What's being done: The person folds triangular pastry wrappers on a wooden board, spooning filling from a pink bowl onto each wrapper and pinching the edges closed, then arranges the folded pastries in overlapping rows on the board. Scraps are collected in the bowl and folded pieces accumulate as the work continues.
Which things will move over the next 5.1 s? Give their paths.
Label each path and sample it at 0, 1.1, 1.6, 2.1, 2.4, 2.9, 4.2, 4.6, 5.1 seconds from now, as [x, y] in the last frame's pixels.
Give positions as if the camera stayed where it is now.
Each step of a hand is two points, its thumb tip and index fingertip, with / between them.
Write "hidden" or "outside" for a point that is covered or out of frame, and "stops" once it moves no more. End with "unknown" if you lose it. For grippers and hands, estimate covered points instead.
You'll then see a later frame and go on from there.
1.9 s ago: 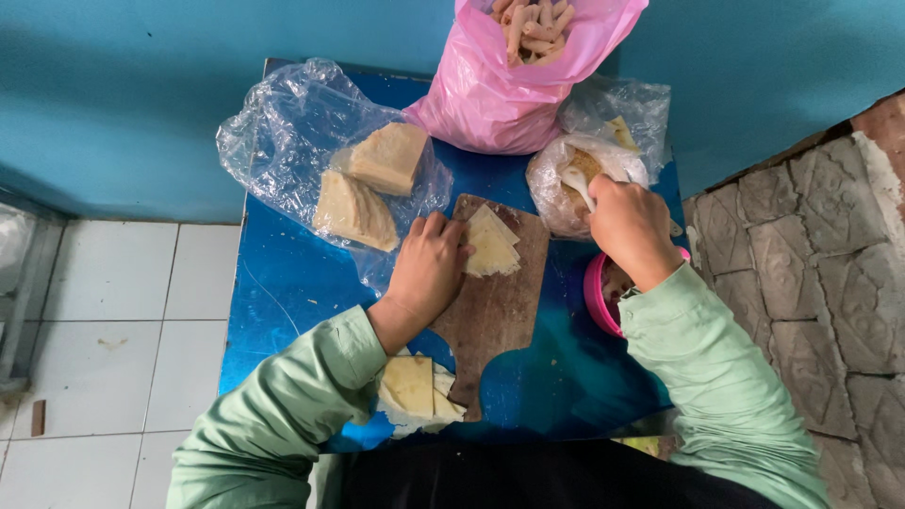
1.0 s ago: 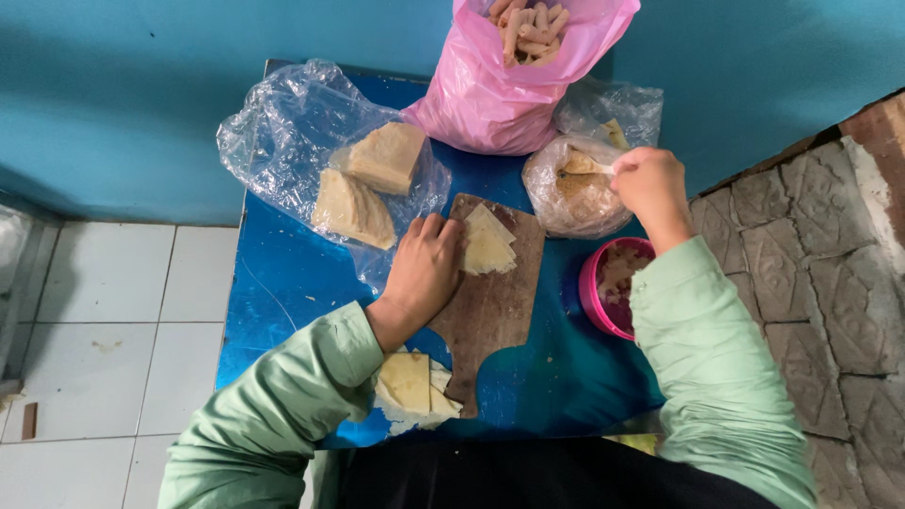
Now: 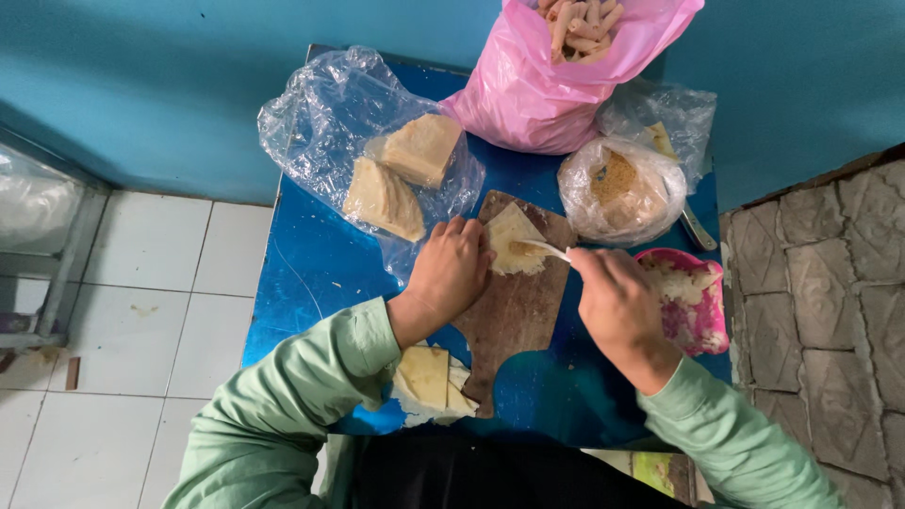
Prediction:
white plastic spoon: [540, 249] [629, 193] stops
thin pastry wrapper: [513, 240] [521, 237] [522, 228] [522, 231] [524, 228] [523, 227] [524, 221] [523, 218] [532, 214]
left hand: [488, 254]/[478, 241] [511, 248]/[516, 231] [507, 259]/[519, 240] [510, 275]/[516, 246] [512, 259]/[514, 243] [510, 237]/[511, 223] [496, 247]/[513, 229] [499, 245]/[509, 231] [495, 454]/[508, 437]
right hand: [588, 263]/[574, 249] [539, 265]/[546, 257] [536, 253]/[535, 248] [535, 258]/[528, 248] [539, 257]/[532, 245] [528, 244]/[535, 242] [531, 243]/[528, 234] [537, 235]/[529, 224] [528, 233]/[531, 219]

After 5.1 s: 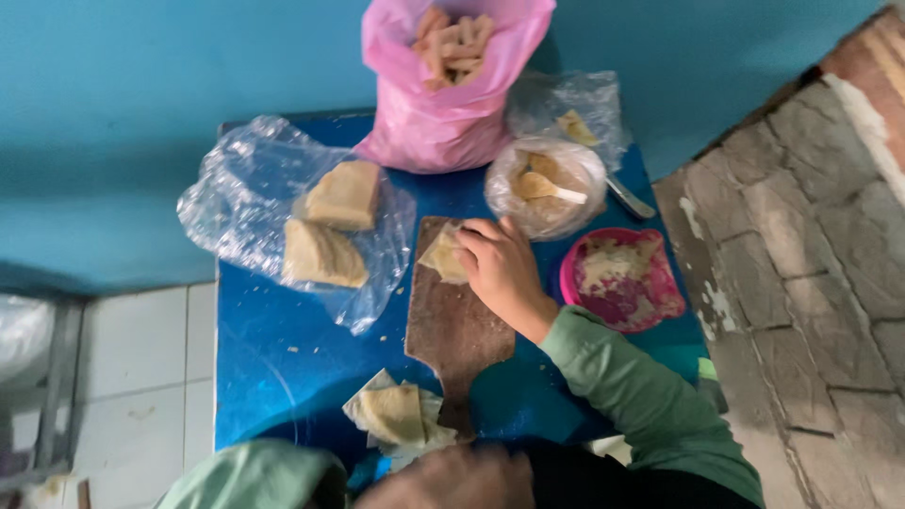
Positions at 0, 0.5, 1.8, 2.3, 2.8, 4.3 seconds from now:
white plastic spoon: [550, 189] [550, 189] [552, 190] [557, 185] [571, 185] [492, 284]
thin pastry wrapper: [441, 256] [441, 256] [478, 268] [481, 271] [484, 295] [459, 299]
left hand: [454, 492]/[464, 470] [433, 322]/[438, 292] [460, 266]/[452, 248] [467, 250]/[453, 240] [471, 288]/[460, 257] [436, 302]/[435, 297]
right hand: [461, 253]/[461, 239] [469, 248]/[460, 254] [567, 181]/[567, 170] [573, 178]/[566, 170] [602, 181]/[588, 177] [514, 301]/[503, 293]

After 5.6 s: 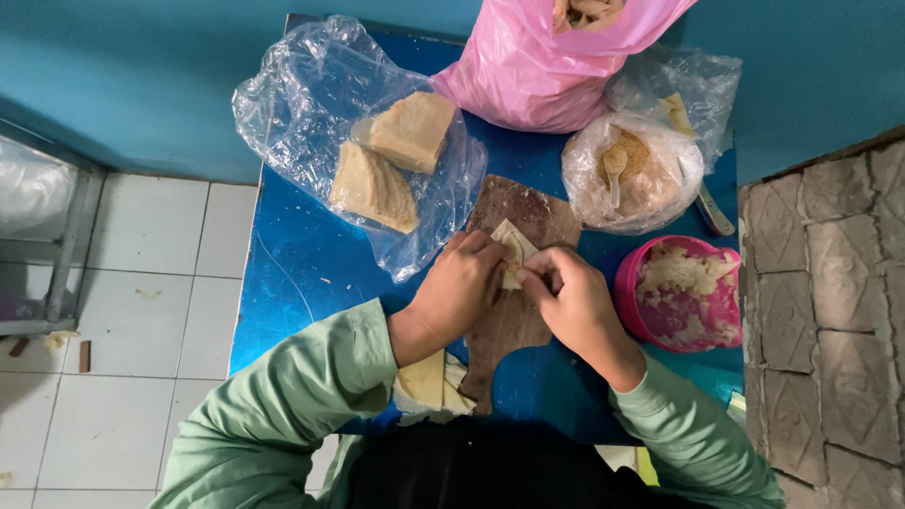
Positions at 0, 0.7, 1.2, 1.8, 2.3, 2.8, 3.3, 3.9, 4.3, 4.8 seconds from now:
thin pastry wrapper: [512, 253] [514, 247] [513, 254] [516, 295] [508, 292] [507, 274] [503, 260] [502, 249] [502, 246] [503, 240]
left hand: [499, 272]/[507, 258] [499, 280]/[509, 260] [501, 294]/[501, 268] [502, 312]/[499, 303] [497, 312]/[500, 298] [492, 288]/[492, 272] [485, 286]/[490, 268] [482, 275]/[496, 256] [481, 269]/[492, 250] [480, 264]/[493, 244]
right hand: [526, 272]/[533, 269] [527, 273]/[526, 258] [521, 279]/[518, 270] outside [515, 316]/[521, 305] [514, 288]/[519, 278] [515, 276]/[510, 272] [512, 269]/[511, 262] [512, 255]/[513, 251] [522, 254]/[508, 246]

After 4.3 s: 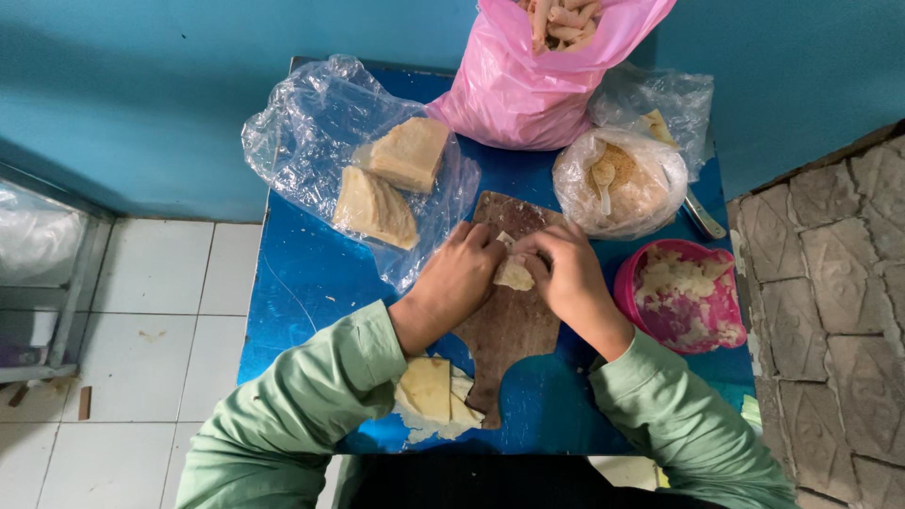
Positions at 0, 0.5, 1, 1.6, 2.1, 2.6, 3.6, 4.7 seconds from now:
thin pastry wrapper: [509, 249] [510, 243] [504, 236] [523, 251] [553, 191] hidden hidden hidden
pink plastic bowl: [680, 296] [680, 296] [680, 296] [680, 296] [672, 298] [682, 297] [663, 302] [663, 302]
left hand: [490, 274]/[499, 254] [488, 269]/[500, 248] [489, 256]/[495, 228] [516, 261]/[523, 238] [538, 196]/[537, 180] [626, 71]/[630, 23] [485, 267]/[478, 257] [472, 271]/[467, 262]
right hand: [520, 257]/[521, 253] [530, 255]/[516, 247] [527, 263]/[509, 237] [538, 252]/[535, 220] [670, 369]/[674, 339] [643, 353]/[657, 315] [547, 280]/[519, 257] [533, 297]/[493, 263]

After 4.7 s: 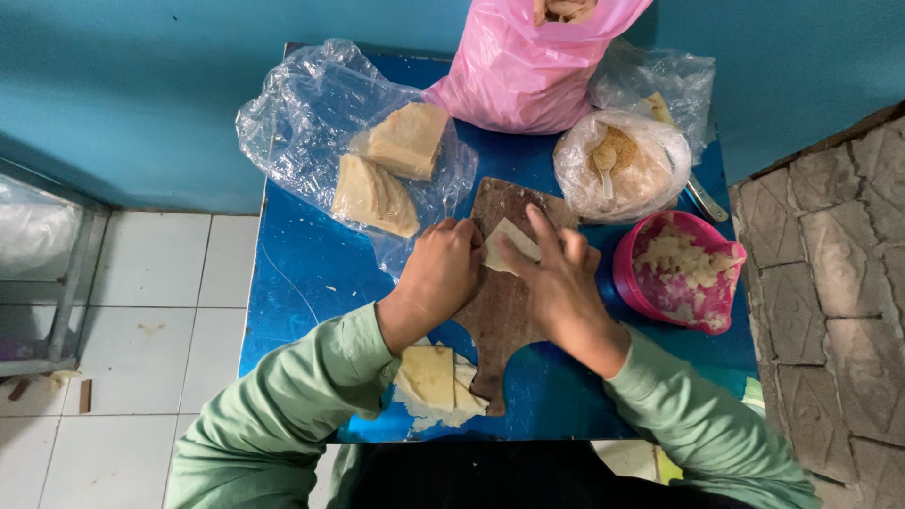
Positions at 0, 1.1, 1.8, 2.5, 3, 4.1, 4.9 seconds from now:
white plastic spoon: [605, 168] [605, 168] [604, 176] [621, 149] [615, 202] [650, 164] [622, 168]
left hand: [477, 253]/[472, 245] [477, 256]/[472, 251] [489, 259]/[482, 250] [488, 260]/[483, 243] [490, 257]/[486, 242] [505, 251]/[504, 238] [505, 252]/[511, 228]
right hand: [539, 278]/[498, 245] [551, 267]/[517, 239] [588, 190]/[617, 180] [639, 143]/[634, 141] [663, 215]/[650, 207] [686, 174]/[675, 163] [531, 250]/[541, 236]

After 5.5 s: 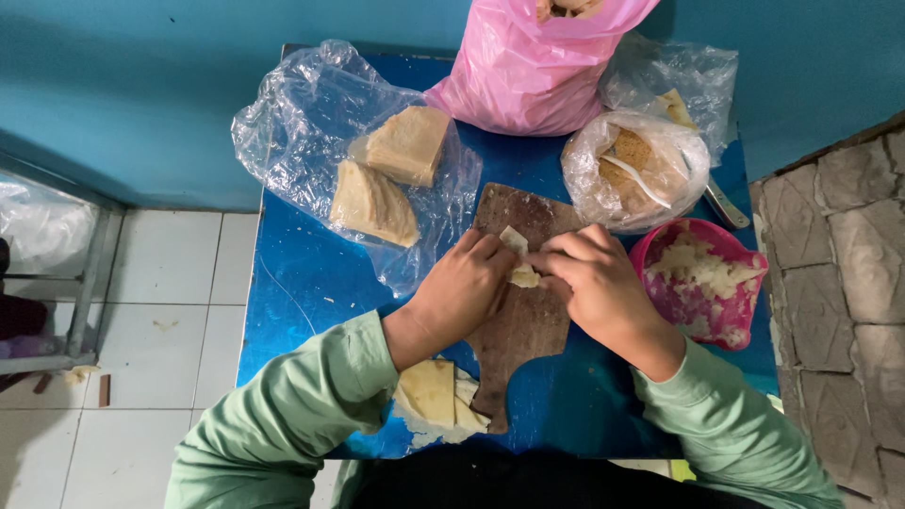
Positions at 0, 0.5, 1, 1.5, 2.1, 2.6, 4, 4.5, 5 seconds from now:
thin pastry wrapper: [519, 259] [516, 248] [514, 242] [512, 249] [511, 241] [509, 239] [526, 209] hidden hidden
left hand: [504, 284]/[511, 268] [507, 262]/[498, 251] [501, 271]/[504, 253] [492, 248]/[503, 237] [489, 259]/[500, 239] [487, 257]/[497, 240] [478, 267]/[464, 216] [423, 219]/[416, 192] [310, 170]/[308, 173]
right hand: [551, 282]/[530, 259] [531, 260]/[534, 254] [537, 262]/[522, 252] [529, 244]/[524, 242] [531, 239]/[523, 237] [534, 243]/[522, 236] [544, 202]/[540, 189] [448, 235]/[443, 223] [354, 241]/[349, 215]

